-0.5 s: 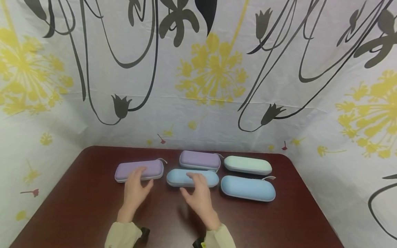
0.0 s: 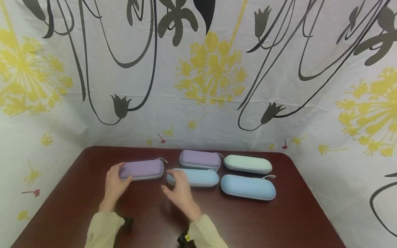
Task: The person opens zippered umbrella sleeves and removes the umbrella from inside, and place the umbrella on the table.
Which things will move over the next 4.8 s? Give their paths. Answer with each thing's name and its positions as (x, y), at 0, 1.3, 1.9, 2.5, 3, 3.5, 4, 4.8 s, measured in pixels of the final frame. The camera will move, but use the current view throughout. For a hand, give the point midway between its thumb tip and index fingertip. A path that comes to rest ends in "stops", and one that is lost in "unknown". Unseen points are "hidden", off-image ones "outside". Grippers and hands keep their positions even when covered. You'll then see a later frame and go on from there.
purple zippered umbrella case: (140, 169) (135, 185) (129, 199) (132, 206) (157, 212) (180, 216) stops
left hand: (132, 170) (123, 187) (115, 202) (117, 208) (141, 213) (164, 216) (169, 216) (168, 216)
right hand: (168, 179) (155, 182) (153, 196) (159, 202) (182, 210) (206, 216) (211, 204) (207, 206)

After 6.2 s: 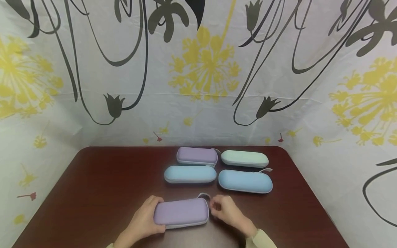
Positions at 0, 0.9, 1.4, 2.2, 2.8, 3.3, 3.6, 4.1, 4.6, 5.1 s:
purple zippered umbrella case: (181, 214) (183, 213) (185, 215) (185, 220) (185, 221) (186, 222) (186, 223) (187, 223) (188, 222) (185, 219)
left hand: (167, 215) (171, 223) (176, 227) (179, 239) (177, 234) (182, 234) (185, 206) (189, 200) (180, 204) (174, 206)
right hand: (216, 209) (212, 218) (203, 224) (205, 224) (203, 235) (204, 237) (205, 236) (206, 234) (211, 229) (219, 230)

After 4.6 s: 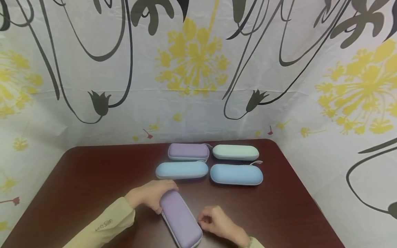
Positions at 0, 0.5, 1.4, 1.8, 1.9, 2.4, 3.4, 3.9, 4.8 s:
left hand: (172, 201) (166, 203) (164, 208) (164, 211) (164, 211) (164, 211) (168, 213) stops
right hand: (204, 223) (211, 224) (211, 220) stops

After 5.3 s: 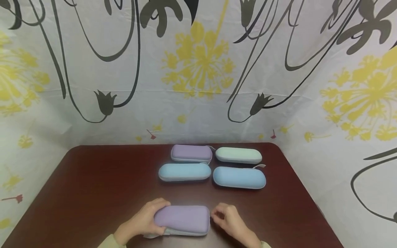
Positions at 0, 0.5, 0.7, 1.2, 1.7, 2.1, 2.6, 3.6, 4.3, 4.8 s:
purple zippered umbrella case: (181, 220) (181, 219) (180, 218) (181, 220) (181, 222) (181, 218) (180, 221) (178, 211) stops
left hand: (172, 218) (172, 218) (171, 216) (171, 217) (172, 219) (172, 216) (170, 217) (169, 211) (162, 215) (162, 217)
right hand: (215, 216) (214, 214) (214, 215) (214, 223) (215, 215) (215, 215) (213, 223) (211, 220) (211, 219) (205, 222)

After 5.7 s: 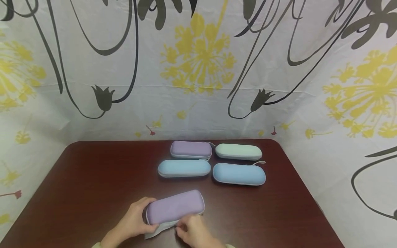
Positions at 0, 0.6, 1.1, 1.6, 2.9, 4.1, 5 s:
purple zippered umbrella case: (176, 209) (175, 208) (175, 209) (178, 214) (177, 216) (167, 215) (168, 214)
left hand: (161, 214) (161, 214) (157, 208) (164, 195) (182, 214) (159, 210) (161, 211)
right hand: (181, 229) (183, 218) (199, 205) (197, 228) (197, 214) (179, 200) (177, 196)

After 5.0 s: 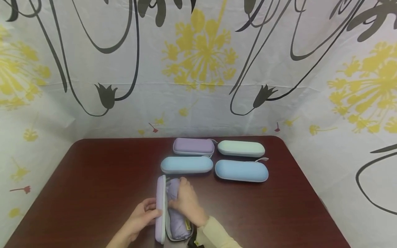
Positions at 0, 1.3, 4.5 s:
purple zippered umbrella case: (170, 210) (169, 209) (53, 221)
folded purple umbrella: (177, 209) (183, 203) (301, 220)
left hand: (163, 207) (163, 205) (59, 207)
right hand: (179, 192) (184, 184) (298, 198)

